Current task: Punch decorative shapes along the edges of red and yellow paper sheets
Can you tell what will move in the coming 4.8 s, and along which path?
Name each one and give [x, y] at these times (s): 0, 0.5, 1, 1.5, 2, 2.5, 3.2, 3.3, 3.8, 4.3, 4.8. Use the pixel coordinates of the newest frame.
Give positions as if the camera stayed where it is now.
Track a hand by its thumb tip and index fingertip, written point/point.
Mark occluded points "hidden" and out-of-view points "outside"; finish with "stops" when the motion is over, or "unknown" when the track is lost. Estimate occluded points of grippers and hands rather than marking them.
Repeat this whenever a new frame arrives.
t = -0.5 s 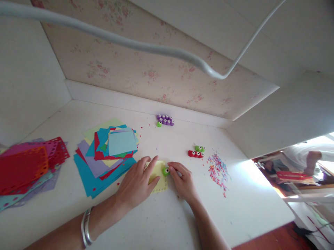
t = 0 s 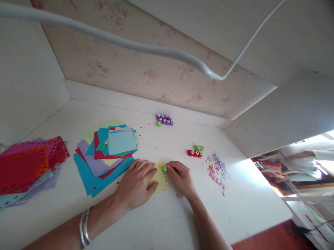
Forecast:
left hand: [156, 181]/[159, 171] [156, 180]/[159, 171] [157, 178]/[160, 171] [170, 166]/[169, 167] [170, 165]/[169, 166] [157, 191]/[160, 182] [156, 194]/[158, 185] stops
right hand: [169, 166]/[165, 167] [169, 167]/[165, 169] [172, 164]/[167, 164] [179, 166]/[173, 166] [178, 171]/[175, 170] [172, 148]/[168, 150] [173, 146]/[176, 162] [171, 149]/[176, 164] [165, 150]/[172, 164] [159, 153]/[167, 164] [158, 154]/[166, 166]

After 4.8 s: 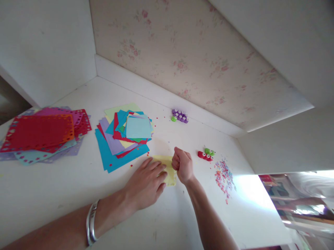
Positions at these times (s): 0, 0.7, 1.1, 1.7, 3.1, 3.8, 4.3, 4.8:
yellow paper sheet with punched edges: [168, 170] [168, 170] [168, 170] [168, 170] [163, 165] [161, 169] stops
small green craft punch: [175, 164] [177, 164] [186, 164] [206, 148] stops
small green craft punch: [174, 119] [174, 119] [174, 119] [174, 119] [175, 126] [179, 158] [177, 159] [177, 160]
left hand: [167, 182]/[169, 177] [166, 183]/[169, 177] [166, 182]/[170, 177] [165, 182]/[170, 177] [156, 163]/[160, 151] [161, 162]/[163, 160] stops
right hand: [175, 147]/[181, 160] [182, 167]/[177, 164] [191, 166]/[187, 165] [210, 148]/[207, 148] [177, 126]/[174, 125] [184, 161]/[183, 156] [180, 163]/[179, 159] [179, 164]/[178, 160]

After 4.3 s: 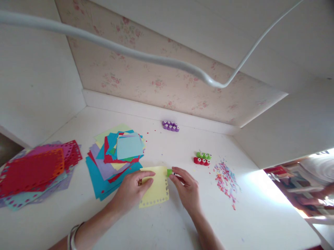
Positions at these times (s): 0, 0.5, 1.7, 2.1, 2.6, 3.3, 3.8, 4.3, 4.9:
small green craft punch: [170, 172] [169, 173] [166, 178] [165, 178] [164, 178] [165, 178] [163, 178] [162, 178] [165, 178]
left hand: [153, 178]/[156, 176] [153, 179]/[156, 176] [154, 189]/[156, 178] [155, 192]/[157, 182] stops
right hand: [173, 176]/[171, 171] [172, 176]/[171, 172] [170, 170]/[168, 170] [168, 171]/[165, 171] [168, 171]/[165, 174] [168, 171]/[164, 174] [173, 155]/[182, 174] [161, 156]/[172, 170] [161, 161]/[170, 176]

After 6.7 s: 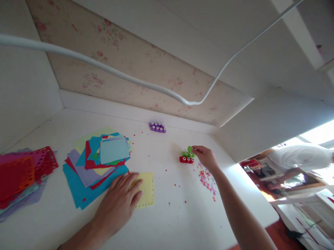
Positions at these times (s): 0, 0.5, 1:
left hand: [140, 191]/[144, 183] [135, 189]/[143, 183] [135, 193]/[141, 191]
right hand: [192, 149]/[191, 148] [182, 152]/[180, 153] [166, 133]/[165, 127]

